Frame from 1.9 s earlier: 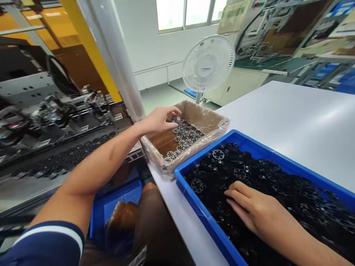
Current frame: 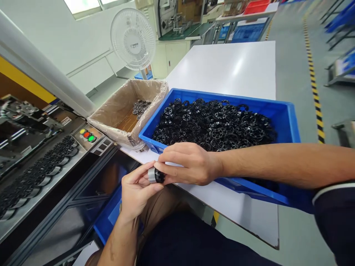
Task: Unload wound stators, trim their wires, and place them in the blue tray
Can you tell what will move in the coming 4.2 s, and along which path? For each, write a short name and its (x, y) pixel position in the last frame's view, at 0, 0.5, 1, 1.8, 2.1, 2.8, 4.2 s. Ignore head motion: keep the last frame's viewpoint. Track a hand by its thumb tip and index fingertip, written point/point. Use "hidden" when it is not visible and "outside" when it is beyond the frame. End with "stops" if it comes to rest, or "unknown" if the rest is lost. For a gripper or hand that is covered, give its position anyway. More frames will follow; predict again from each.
silver metal stator core: (152, 175) (153, 172) (155, 172) (141, 169) (150, 174) (149, 176) (152, 181)
black plastic stator end cap: (160, 175) (160, 173) (159, 172) (137, 171) hidden hidden hidden
black plastic stator end cap: hidden hidden hidden hidden (157, 174) (156, 175) (157, 181)
left hand: (164, 184)/(154, 161) (162, 180)/(154, 161) (159, 178)/(158, 157) (151, 173)/(143, 155) (164, 184)/(154, 157) (162, 184)/(152, 160) (164, 191)/(157, 165)
right hand: (162, 180)/(158, 169) (160, 179)/(156, 167) (157, 175)/(153, 157) (165, 132)/(161, 131) (160, 169)/(153, 169) (160, 177)/(153, 172) (162, 186)/(154, 175)

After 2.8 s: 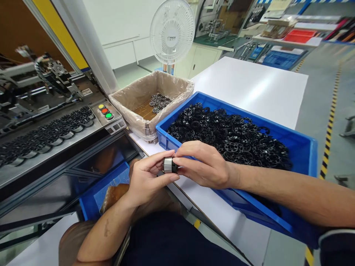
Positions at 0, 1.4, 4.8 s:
right hand: (178, 170)/(174, 163) (179, 178)/(174, 165) unknown

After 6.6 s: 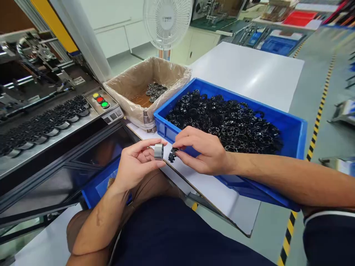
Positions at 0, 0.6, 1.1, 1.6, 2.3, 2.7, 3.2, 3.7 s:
silver metal stator core: (159, 151) (163, 153) (162, 154) (158, 142) (158, 147) (161, 151) (162, 152) (164, 159)
black plastic stator end cap: (172, 154) (171, 154) (171, 156) (160, 145) hidden hidden hidden hidden
black plastic stator end cap: hidden hidden hidden hidden (177, 139) (169, 152) (169, 153) (170, 160)
left hand: (168, 164)/(162, 139) (177, 164)/(168, 144) (173, 167)/(165, 145) (160, 146)/(159, 134) (166, 154)/(164, 134) (176, 162)/(167, 136) (178, 166)/(169, 141) (179, 175)/(172, 144)
right hand: (176, 151)/(173, 150) (175, 158)/(170, 149) (176, 159)/(172, 153) (188, 112)/(185, 109) (175, 139)/(180, 140) (173, 155)/(172, 151) (172, 158)/(169, 150) (174, 166)/(170, 157)

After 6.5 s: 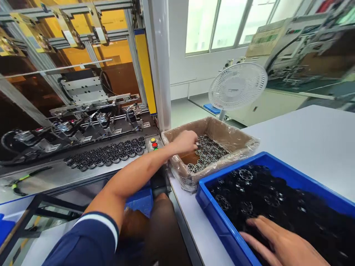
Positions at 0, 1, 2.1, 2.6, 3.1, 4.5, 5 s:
silver metal stator core: hidden outside outside (196, 241) (188, 251) outside outside
black plastic stator end cap: hidden outside outside (198, 248) (183, 253) hidden hidden
left hand: (198, 147)/(198, 147) outside outside (204, 261)/(204, 229) outside/(203, 236) outside outside

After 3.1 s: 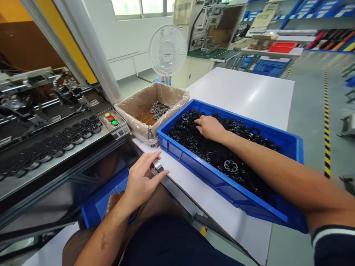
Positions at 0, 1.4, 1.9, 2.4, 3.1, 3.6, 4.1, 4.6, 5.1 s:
silver metal stator core: (157, 166) (161, 171) (161, 174) (161, 181) (163, 181) (174, 192) (164, 178) outside hidden
black plastic stator end cap: hidden (167, 171) (168, 174) (168, 183) (168, 183) (174, 197) (164, 178) outside hidden
left hand: (168, 170)/(163, 153) (176, 184)/(168, 160) (176, 188)/(168, 161) (175, 196)/(170, 168) (167, 192)/(148, 154) (143, 204)/(138, 175) (85, 223)/(94, 213) (62, 216)/(70, 210) (24, 220)/(38, 220)
right hand: (193, 125)/(191, 127) (170, 177)/(166, 165) (171, 179)/(167, 169) (172, 190)/(165, 177) (167, 185)/(155, 166) (172, 192)/(167, 182) (162, 182)/(162, 174) outside outside

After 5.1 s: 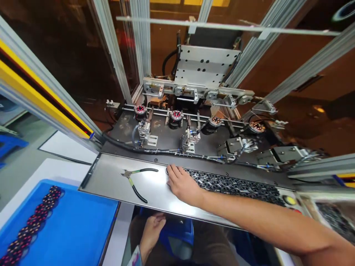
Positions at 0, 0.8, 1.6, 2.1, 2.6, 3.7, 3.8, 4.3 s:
green and black wire cutters: (134, 179) (134, 177) (116, 119) (127, 119) (127, 118) (170, 120) (170, 121) (176, 128)
left hand: (168, 215)/(166, 214) (134, 215)/(129, 214) (146, 177)/(143, 177) (144, 180)/(144, 178) (144, 180)/(144, 178) (151, 173)/(146, 171) (151, 173)/(146, 172) (147, 176)/(144, 175)
right hand: (169, 180)/(169, 175) (139, 189)/(138, 172) (105, 112)/(112, 112) (119, 111)/(124, 113) (120, 111)/(125, 112) (167, 116)/(166, 116) (168, 117)/(166, 116) (181, 126)/(173, 119)

